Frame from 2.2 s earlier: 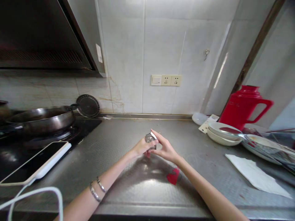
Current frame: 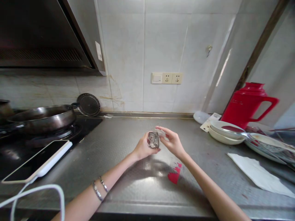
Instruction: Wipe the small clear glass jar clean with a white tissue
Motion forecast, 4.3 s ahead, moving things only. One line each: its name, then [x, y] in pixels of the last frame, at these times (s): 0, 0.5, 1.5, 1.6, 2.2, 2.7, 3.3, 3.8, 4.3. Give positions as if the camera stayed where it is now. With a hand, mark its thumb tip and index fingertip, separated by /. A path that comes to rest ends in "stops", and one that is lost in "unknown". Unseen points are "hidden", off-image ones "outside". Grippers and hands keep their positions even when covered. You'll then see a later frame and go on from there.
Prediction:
small folded white tissue: [160, 133] [162, 134] [160, 134] [160, 134] [154, 135] [153, 135] [154, 135] [154, 135] [156, 132]
right hand: [160, 136]/[156, 128] [160, 134]/[157, 132] [160, 135]/[156, 132] [160, 136]/[155, 133] [161, 139]/[153, 133] [160, 143]/[150, 139] [160, 145]/[149, 141] [160, 143]/[150, 139] [162, 140]/[154, 135]

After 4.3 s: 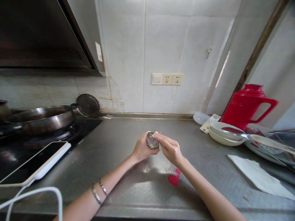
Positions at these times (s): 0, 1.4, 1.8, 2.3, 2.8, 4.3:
small folded white tissue: [156, 133] [155, 139] [157, 137] [156, 135] [155, 136] [155, 133]
left hand: [159, 150]/[154, 134] [156, 145]/[151, 140] [158, 149]/[154, 140] [160, 148]/[156, 138] [159, 146]/[155, 137] [158, 140]/[157, 142]
right hand: [162, 142]/[154, 137] [157, 148]/[147, 146] [160, 146]/[150, 142] [161, 141]/[155, 137] [161, 143]/[154, 139] [152, 149]/[153, 131]

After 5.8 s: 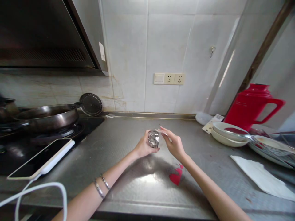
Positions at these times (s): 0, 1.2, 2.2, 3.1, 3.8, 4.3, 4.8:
small folded white tissue: [161, 131] [156, 135] [157, 135] [155, 140] [160, 133] [159, 134] [155, 139]
right hand: [163, 134]/[158, 131] [163, 139]/[155, 135] [164, 139]/[156, 136] [164, 143]/[153, 140] [166, 138]/[157, 134] [167, 138]/[158, 134] [162, 142]/[152, 140]

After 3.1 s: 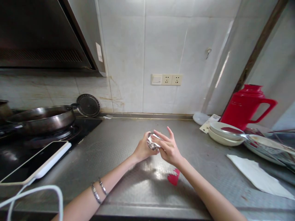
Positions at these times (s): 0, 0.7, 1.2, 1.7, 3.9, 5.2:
small clear glass jar: [152, 141] [153, 139] [153, 139] hidden [150, 134] [150, 135]
small folded white tissue: [153, 141] [157, 134] [157, 135] [153, 140] [147, 144] [153, 139]
right hand: [161, 144]/[151, 141] [163, 139]/[155, 135] [165, 139]/[156, 135] [160, 143]/[150, 141] [157, 147]/[146, 145] [162, 142]/[153, 137]

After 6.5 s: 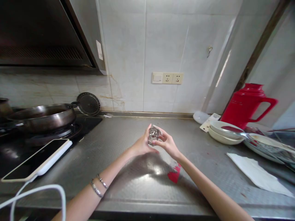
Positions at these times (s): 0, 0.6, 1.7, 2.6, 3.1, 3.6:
small folded white tissue: [157, 128] [158, 130] [157, 132] [151, 136] [148, 138] [150, 135]
left hand: [160, 153]/[151, 124] [160, 149]/[153, 131] [158, 148]/[151, 130] [155, 146]/[150, 130] stops
right hand: [152, 142]/[154, 127] [160, 132]/[156, 130] [161, 136]/[154, 132] [160, 140]/[150, 137] [157, 141]/[146, 139] [159, 139]/[149, 135]

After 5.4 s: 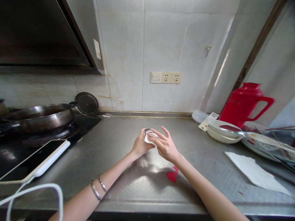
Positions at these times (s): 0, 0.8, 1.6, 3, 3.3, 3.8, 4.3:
small clear glass jar: [149, 134] [150, 136] [151, 138] [151, 137] [150, 137] [151, 138] [151, 140]
small folded white tissue: [149, 138] [155, 134] [156, 132] [155, 132] [155, 131] [158, 131] [160, 130]
left hand: [156, 145]/[149, 131] [157, 144]/[149, 130] [159, 149]/[155, 135] [156, 151]/[152, 131] stops
right hand: [159, 142]/[147, 139] [164, 138]/[153, 133] [160, 138]/[152, 130] [151, 142]/[149, 133] [151, 144]/[150, 130] [156, 134]/[152, 134] [160, 132]/[156, 132]

